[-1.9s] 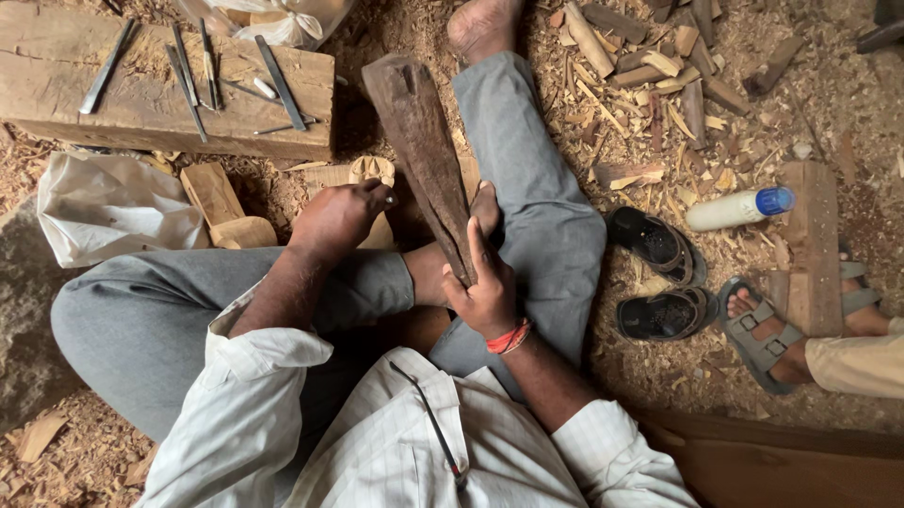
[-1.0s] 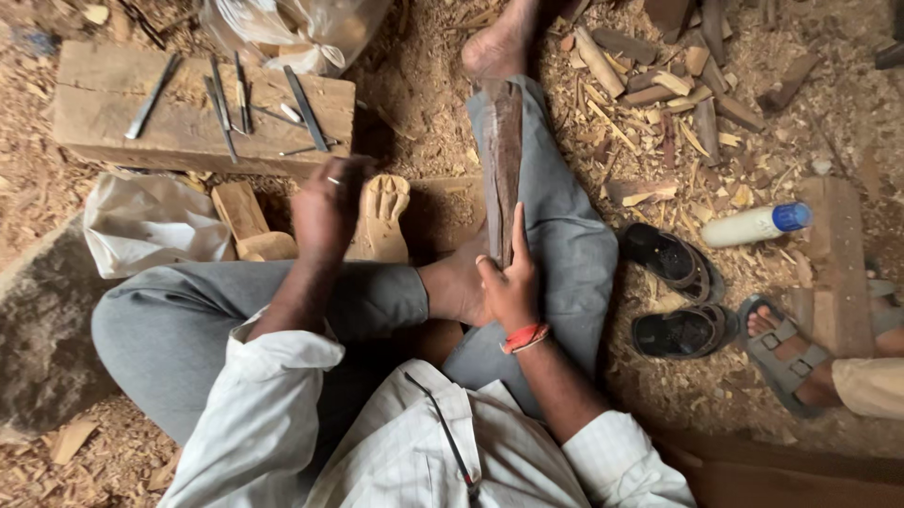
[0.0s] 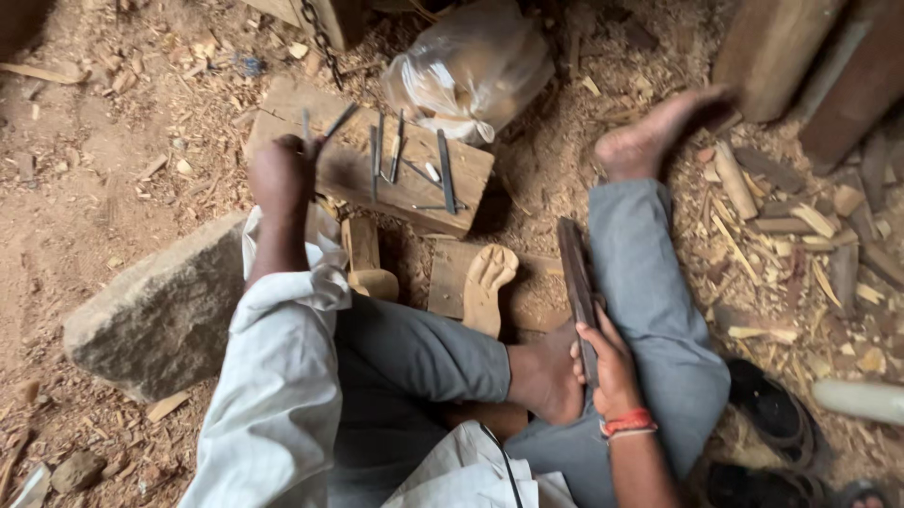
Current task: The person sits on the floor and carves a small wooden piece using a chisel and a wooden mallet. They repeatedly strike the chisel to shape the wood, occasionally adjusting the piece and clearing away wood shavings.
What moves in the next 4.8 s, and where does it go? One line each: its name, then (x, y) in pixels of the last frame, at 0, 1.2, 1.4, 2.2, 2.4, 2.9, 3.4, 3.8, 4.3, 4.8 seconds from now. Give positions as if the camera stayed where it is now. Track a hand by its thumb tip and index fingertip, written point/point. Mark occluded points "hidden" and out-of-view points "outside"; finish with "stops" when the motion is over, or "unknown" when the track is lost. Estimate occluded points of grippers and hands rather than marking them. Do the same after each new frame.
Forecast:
dark wooden mallet: (578, 289) (579, 286) (579, 286) (595, 232) (601, 187) (611, 231) (572, 191) (539, 231) (574, 294) (572, 295)
thin dark round chisel: (307, 130) (357, 151) (365, 154) stops
wide flat silver chisel: (336, 124) (380, 128) (457, 207) (502, 209) (504, 212) (494, 202) (500, 215) (472, 205) (435, 192) (326, 147)
left hand: (322, 139)/(309, 155) (373, 172)/(377, 160) (464, 226)/(463, 226) (492, 233)/(486, 222) (495, 232)/(487, 224) (483, 223)/(484, 215) (487, 233)/(489, 223) (482, 233)/(479, 226) (438, 181)/(436, 177) (312, 150)/(310, 154)
right hand: (582, 326)/(587, 298) (584, 317)/(579, 302) (584, 317)/(581, 299) (589, 317)/(618, 281) (595, 298)/(637, 252) (601, 319)/(636, 280) (579, 300)/(615, 254) (572, 308)/(592, 262) (581, 336)/(583, 325) (579, 333)/(582, 323)

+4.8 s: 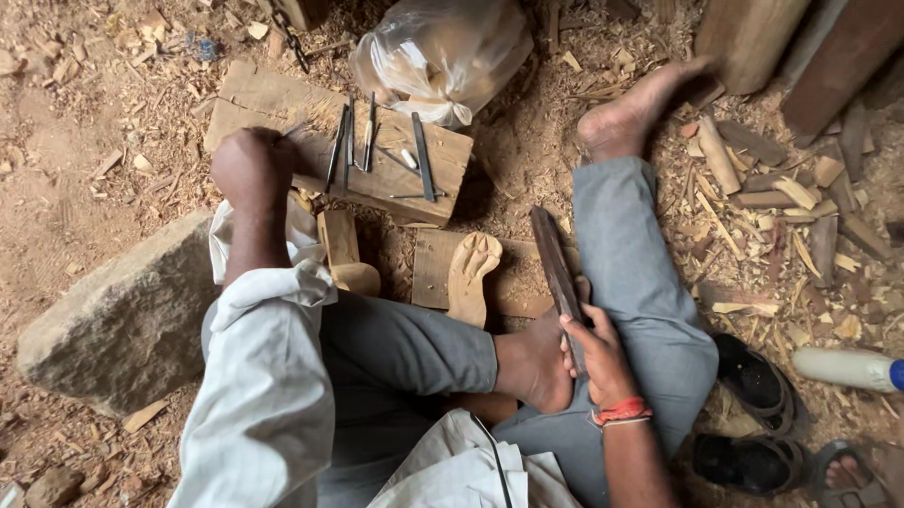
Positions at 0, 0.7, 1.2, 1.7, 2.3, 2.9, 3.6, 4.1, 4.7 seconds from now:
dark wooden mallet: (558, 279) (556, 279) (560, 280) (568, 281) (472, 365) (468, 347) (484, 318) (498, 309) (487, 342)
slim grey steel chisel: (347, 155) hidden hidden (442, 276) (480, 255) (480, 253) (476, 257) (477, 254) (486, 252)
left hand: (277, 135)/(275, 139) (326, 154)/(329, 159) (335, 155)/(324, 158) (458, 276)/(465, 269) (451, 289)/(479, 269) (454, 276)/(484, 272) (448, 279)/(480, 272) (449, 266)/(489, 265) (456, 274)/(493, 268)
right hand: (565, 319)/(568, 307) (564, 318)/(566, 305) (565, 317)/(567, 305) (564, 302)/(565, 306) (507, 367)/(524, 330) (521, 342)/(524, 304) (529, 346)/(532, 308) (536, 334)/(543, 308) (527, 342)/(540, 309)

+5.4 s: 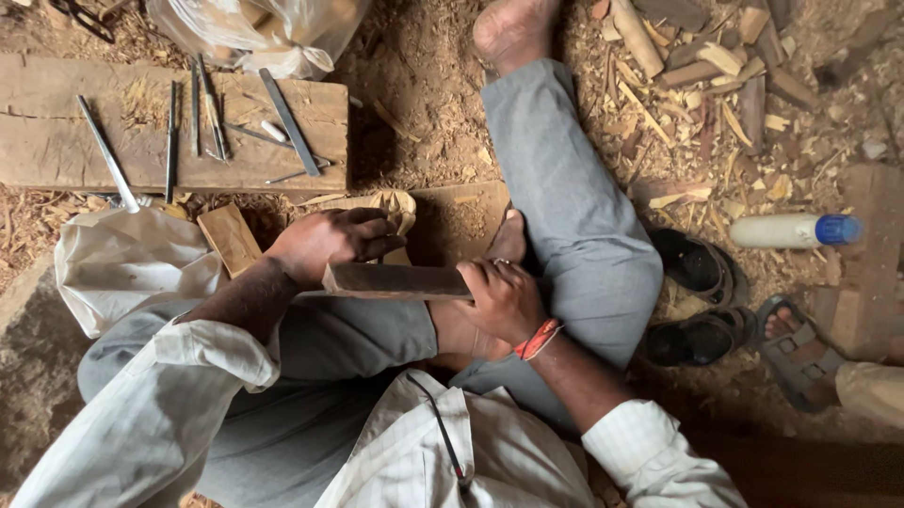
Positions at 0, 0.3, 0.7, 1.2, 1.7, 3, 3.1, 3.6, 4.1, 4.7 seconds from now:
dark wooden mallet: (410, 281) (413, 278) (425, 288) (420, 312) (416, 304) (407, 315) (406, 278) (405, 275) (417, 266) (411, 317)
left hand: (371, 255)/(408, 236) (366, 248)/(404, 227) (361, 232)/(403, 217) (376, 261)/(412, 234) (372, 248)/(413, 233) (362, 249)/(396, 240) (362, 254)/(397, 240) (358, 248)/(392, 238) (374, 246)/(395, 229) (374, 247)/(403, 237)

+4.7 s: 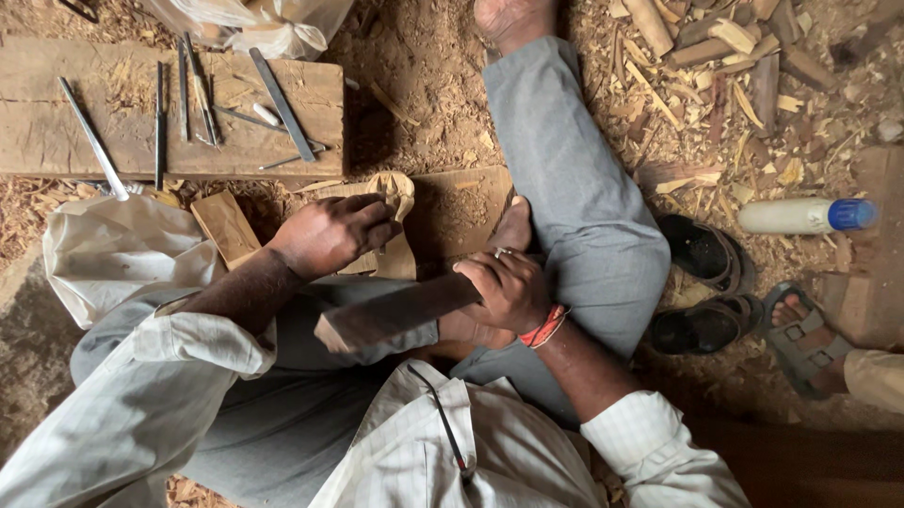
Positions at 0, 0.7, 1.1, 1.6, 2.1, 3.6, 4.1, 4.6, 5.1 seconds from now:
dark wooden mallet: (407, 306) (410, 275) (404, 295) (402, 265) (404, 285) (427, 319) (421, 296) (450, 293) (481, 160)
slim grey steel chisel: (384, 207) (389, 201) (385, 206) (387, 205) (388, 202) (402, 210) (408, 232) (405, 232) (295, 156)
left hand: (368, 235)/(397, 223) (365, 228)/(403, 209) (362, 230)/(387, 219) (363, 240)/(392, 216) (364, 230)/(387, 219) (398, 256)/(423, 235) (396, 253)/(415, 228) (388, 242)/(418, 215) (302, 154)/(302, 133)
right hand: (456, 294)/(462, 262) (452, 273)/(466, 247) (451, 286)/(461, 261) (454, 278)/(462, 246) (451, 284)/(461, 255) (463, 303)/(476, 271) (472, 285)/(480, 256) (488, 264)/(496, 248) (492, 216)/(511, 183)

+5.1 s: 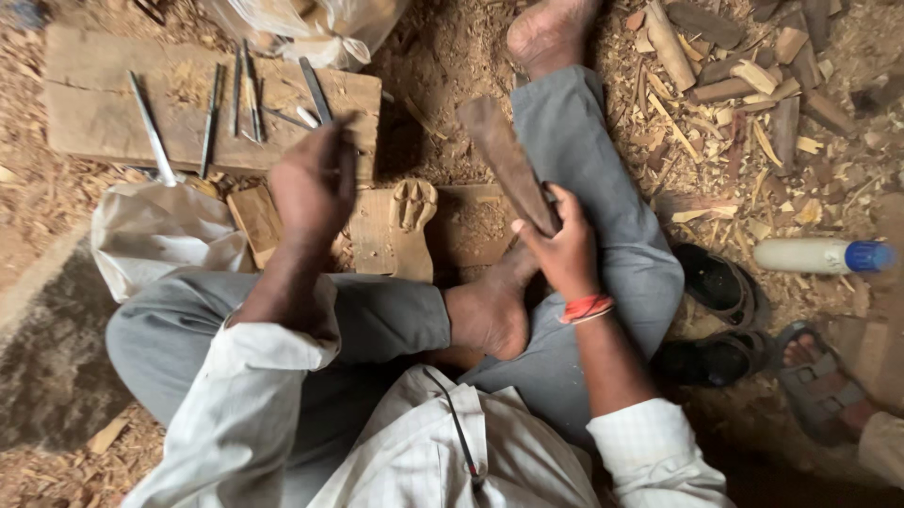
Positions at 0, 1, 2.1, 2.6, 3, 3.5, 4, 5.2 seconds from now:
dark wooden mallet: (511, 169) (503, 220) (299, 191) (305, 196) (327, 182) (322, 192) (496, 189) (517, 125)
slim grey steel chisel: (343, 138) (287, 181) hidden hidden hidden hidden (349, 203) (420, 111)
left hand: (351, 137)/(353, 119) (277, 181)/(275, 190) (380, 189)/(372, 179) (391, 188)/(372, 180) (395, 187)/(367, 179) (383, 186)/(362, 177) (360, 198)/(358, 199) (400, 136)/(407, 113)
right hand: (515, 223)/(537, 194) (494, 234)/(495, 221) (357, 157)/(296, 142) (360, 157)/(301, 152) (363, 155)/(309, 150) (367, 166)/(314, 150) (492, 255)/(499, 232) (513, 209)/(521, 164)

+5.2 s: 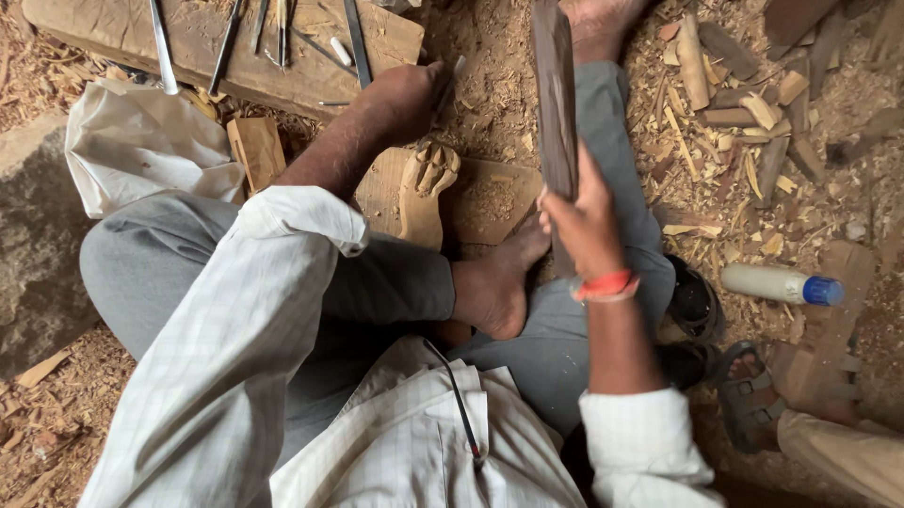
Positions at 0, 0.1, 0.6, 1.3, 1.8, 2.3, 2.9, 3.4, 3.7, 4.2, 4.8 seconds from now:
dark wooden mallet: (557, 113) (538, 87) (514, 74) (526, 177) (511, 123) (527, 199) (529, 203) (556, 124) (555, 107) (560, 100) (533, 102)
slim grey steel chisel: (451, 82) (452, 84) (449, 80) (437, 86) (448, 90) (431, 74) (411, 85) (469, 82) (465, 79) stops
left hand: (426, 103)/(435, 81) (431, 107)/(433, 93) (431, 102)/(428, 98) (424, 109)/(423, 92) (428, 109)/(431, 108) (433, 104)/(426, 93) (418, 122)/(416, 103) (446, 105)/(452, 94) (447, 101)/(447, 90) (443, 102)/(447, 87) (436, 98)/(440, 82)
right hand: (538, 193)/(550, 151) (525, 169)/(559, 99) (514, 151)/(539, 72) (520, 219)/(537, 174) (516, 178)/(542, 124) (515, 224)/(521, 196) (518, 219)/(522, 194) (543, 148)/(544, 133) (535, 141)/(565, 90) (546, 141)/(576, 86) (528, 138)/(559, 83)

